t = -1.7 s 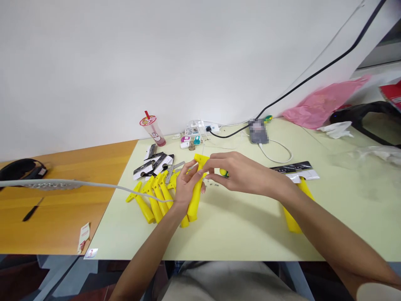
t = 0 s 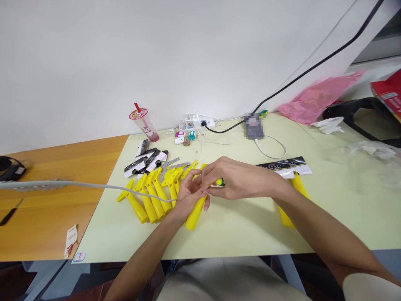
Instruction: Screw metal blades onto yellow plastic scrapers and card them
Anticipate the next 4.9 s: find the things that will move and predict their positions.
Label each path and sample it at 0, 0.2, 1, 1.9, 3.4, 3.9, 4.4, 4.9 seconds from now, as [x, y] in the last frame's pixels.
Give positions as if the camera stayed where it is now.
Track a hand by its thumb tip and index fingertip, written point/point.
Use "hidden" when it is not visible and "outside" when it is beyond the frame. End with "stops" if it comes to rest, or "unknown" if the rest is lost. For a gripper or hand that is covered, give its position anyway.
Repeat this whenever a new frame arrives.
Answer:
yellow plastic scraper: [199, 199] [200, 199] [192, 190] [188, 182] [205, 197] [205, 197] [205, 196] [196, 190]
green and yellow screwdriver: [220, 182] [219, 181] [219, 156] [227, 154] [235, 157] [234, 157] [230, 159] [208, 152]
left hand: [211, 189]/[203, 175] [210, 189]/[202, 175] [201, 177]/[191, 166] [193, 172]/[186, 162] [213, 188]/[211, 176] [212, 187]/[211, 176] [214, 187]/[211, 177] [204, 179]/[198, 168]
right hand: [208, 192]/[199, 206] [207, 190]/[198, 204] [193, 168]/[209, 169] [210, 130]/[227, 150] [260, 109]/[250, 151] [255, 112]/[250, 154] [240, 131]/[242, 159] [203, 156]/[199, 151]

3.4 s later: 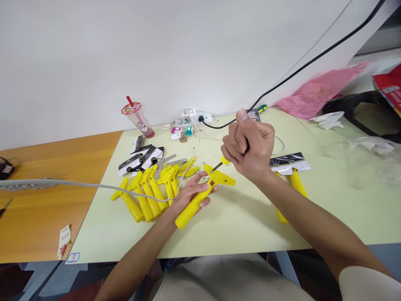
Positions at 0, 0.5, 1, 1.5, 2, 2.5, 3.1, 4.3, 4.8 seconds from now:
yellow plastic scraper: [202, 196] [201, 195] [201, 195] [192, 188] [183, 198] [188, 245] [202, 238] [201, 231] [201, 231]
green and yellow screwdriver: [233, 155] [232, 155] [228, 157] [204, 150] [187, 173] [223, 272] [238, 244] [230, 230] [233, 227]
left hand: [210, 187]/[208, 174] [209, 186]/[208, 173] [211, 186]/[208, 175] [201, 177]/[195, 166] [187, 185]/[180, 170] [194, 238]/[186, 206] [211, 231]/[202, 204] [209, 223]/[200, 201] [209, 222]/[199, 199]
right hand: [263, 100]/[249, 149] [256, 104]/[249, 151] [239, 126]/[240, 157] [199, 153]/[195, 149] [178, 176]/[176, 165] [221, 266]/[229, 264] [230, 239]/[247, 235] [225, 231]/[241, 215] [227, 226]/[245, 211]

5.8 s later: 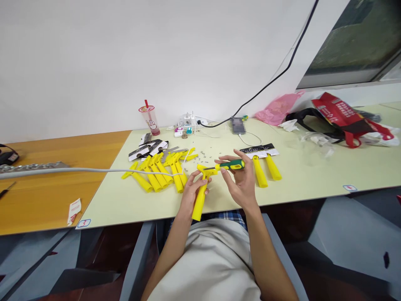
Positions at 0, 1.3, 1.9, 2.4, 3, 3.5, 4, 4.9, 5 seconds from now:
yellow plastic scraper: [202, 191] [195, 189] [194, 189] [196, 189] [200, 191] [199, 190] [203, 190] stops
green and yellow screwdriver: [226, 166] [233, 162] [229, 162] [232, 160] stops
left hand: [209, 180]/[200, 172] [196, 177]/[186, 169] [196, 178]/[187, 170] [197, 179]/[189, 170] [203, 182]/[192, 173] [204, 179]/[196, 170] [209, 178]/[200, 170] stops
right hand: [222, 169]/[232, 152] [231, 159]/[240, 159] [227, 165]/[231, 160] [230, 162]/[233, 159] [229, 162]/[231, 160] [229, 161]/[231, 159] [232, 160]/[233, 158] [233, 161]/[234, 157] [238, 160]/[238, 158]

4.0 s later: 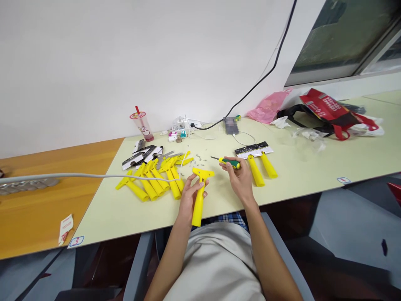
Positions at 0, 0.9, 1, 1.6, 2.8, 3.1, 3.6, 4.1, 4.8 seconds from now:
yellow plastic scraper: [200, 195] [200, 195] [200, 194] [198, 194] [198, 194] [198, 194] [199, 193] [200, 192] [185, 167]
green and yellow screwdriver: [227, 161] [225, 161] [227, 160] [229, 166] [228, 167] [227, 167] [228, 167] [227, 168] [213, 142]
left hand: [205, 182]/[197, 174] [203, 181]/[195, 176] [203, 181]/[195, 177] [199, 179]/[195, 176] [200, 179]/[193, 176] [200, 179]/[192, 176] [201, 179]/[192, 176] [203, 179]/[193, 176] [189, 155]/[179, 149]
right hand: [227, 162]/[228, 160] [229, 163]/[229, 159] [233, 162]/[233, 159] [240, 161]/[239, 159] [236, 162]/[236, 161] [236, 162]/[236, 161] [237, 161]/[237, 161] [233, 164]/[235, 158] [212, 143]/[215, 137]

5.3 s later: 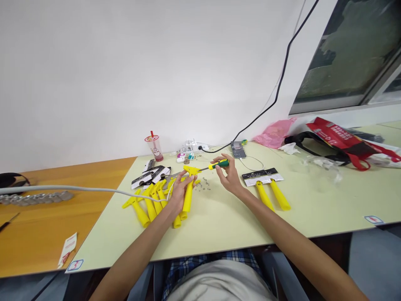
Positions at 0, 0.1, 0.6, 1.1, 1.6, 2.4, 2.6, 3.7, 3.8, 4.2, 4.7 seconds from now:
right hand: [216, 166]/[220, 156] [217, 168]/[221, 157] [217, 172]/[221, 162] [217, 174]/[219, 167] [216, 172]/[219, 166] [219, 174]/[222, 166] [218, 173]/[222, 166] [215, 175]/[221, 166] [215, 175]/[221, 167] [214, 174]/[222, 167] [215, 173]/[221, 164]

